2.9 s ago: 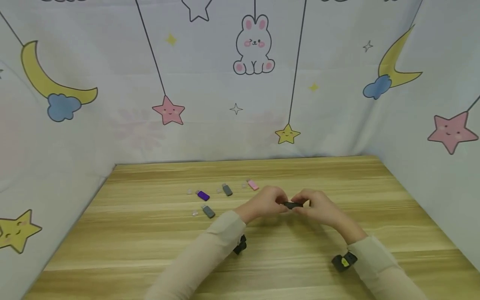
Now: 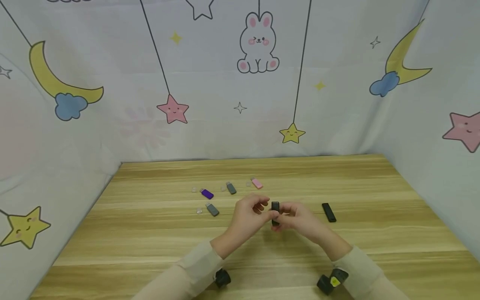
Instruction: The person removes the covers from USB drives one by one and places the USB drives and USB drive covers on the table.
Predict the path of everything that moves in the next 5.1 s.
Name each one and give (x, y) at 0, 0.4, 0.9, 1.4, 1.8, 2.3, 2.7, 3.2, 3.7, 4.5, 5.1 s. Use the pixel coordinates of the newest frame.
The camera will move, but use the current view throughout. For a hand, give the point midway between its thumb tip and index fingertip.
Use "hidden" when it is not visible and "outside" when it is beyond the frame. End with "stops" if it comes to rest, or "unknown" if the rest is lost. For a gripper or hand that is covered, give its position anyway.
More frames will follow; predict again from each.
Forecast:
black USB drive: (275, 217) (273, 227) (270, 230) (272, 236) (272, 237) (276, 240) (277, 241) (277, 241) (278, 241) (272, 229) (267, 209)
black USB drive cover: (275, 205) (268, 216) (261, 226) (261, 236) (261, 238) (263, 241) (265, 243) (264, 243) (263, 242) (253, 232) (241, 213)
left hand: (270, 206) (267, 213) (263, 226) (261, 237) (261, 239) (263, 243) (264, 244) (264, 244) (264, 244) (253, 233) (241, 215)
right hand: (266, 214) (264, 225) (262, 234) (260, 236) (258, 238) (260, 242) (262, 244) (262, 244) (263, 241) (261, 228) (257, 209)

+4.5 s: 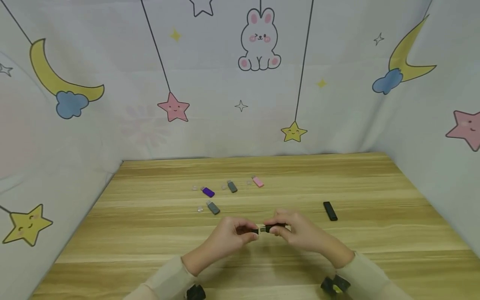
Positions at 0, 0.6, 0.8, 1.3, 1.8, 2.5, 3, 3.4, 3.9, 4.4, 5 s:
black USB drive: (273, 227) (268, 208) (265, 202) (257, 190) (251, 183) (246, 186) (243, 195) (243, 198) stops
black USB drive cover: (254, 231) (242, 212) (239, 207) (233, 195) (230, 185) (229, 186) (229, 191) (230, 195) (230, 198) stops
left hand: (254, 232) (242, 214) (239, 208) (234, 197) (230, 187) (229, 186) (229, 192) (229, 195) stops
right hand: (262, 227) (258, 208) (256, 202) (250, 189) (245, 182) (240, 183) (237, 190) (237, 194) (235, 197) stops

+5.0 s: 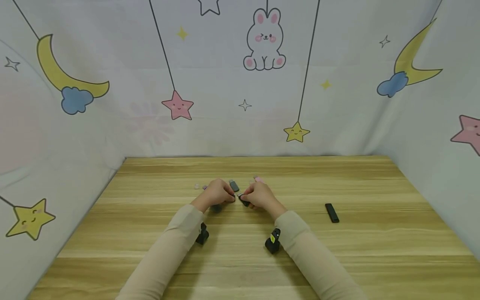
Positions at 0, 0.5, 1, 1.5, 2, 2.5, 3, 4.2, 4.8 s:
left hand: (230, 197) (231, 195) (236, 187) (257, 177) (286, 181) (307, 191) (312, 195) (324, 204) (323, 206)
right hand: (238, 197) (239, 196) (251, 190) (271, 185) (295, 190) (315, 196) (323, 201) (327, 210) (326, 212)

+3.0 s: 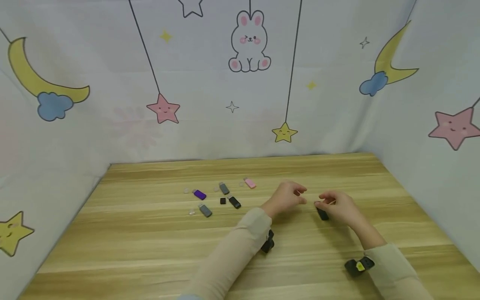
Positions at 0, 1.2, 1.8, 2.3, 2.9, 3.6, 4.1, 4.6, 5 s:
black USB drive: (323, 214) (322, 211) (322, 209) (320, 207) (309, 203) (291, 220) (278, 241) (268, 248) (269, 250)
black USB drive cover: (319, 208) (318, 203) (316, 203) (313, 201) (300, 199) (280, 217) (267, 238) (260, 248) (259, 250)
left hand: (301, 194) (313, 202) (312, 205) (309, 202) (297, 200) (279, 220) (265, 239) (261, 250) (261, 252)
right hand: (311, 200) (316, 208) (315, 210) (313, 208) (301, 203) (282, 220) (269, 240) (259, 247) (258, 252)

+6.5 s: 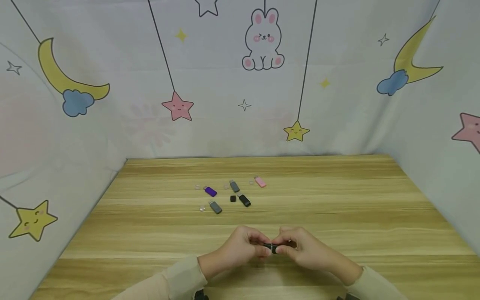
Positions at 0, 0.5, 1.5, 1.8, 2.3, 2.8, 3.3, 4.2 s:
black USB drive: (277, 248) (278, 237) (275, 187) (276, 178) (279, 176) (273, 181) (271, 186) (271, 194)
black USB drive cover: (267, 247) (266, 234) (262, 190) (258, 182) (256, 173) (257, 178) (256, 182) (258, 190)
left hand: (268, 247) (266, 234) (261, 191) (260, 182) (256, 174) (256, 177) (254, 182) (255, 189)
right hand: (267, 248) (268, 236) (269, 187) (269, 178) (270, 171) (265, 177) (264, 182) (264, 188)

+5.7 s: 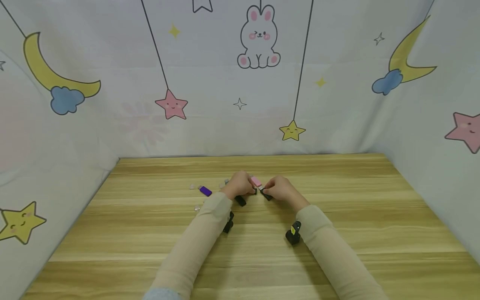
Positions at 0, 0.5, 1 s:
left hand: (251, 189) (251, 189) (246, 171)
right hand: (260, 189) (261, 188) (270, 171)

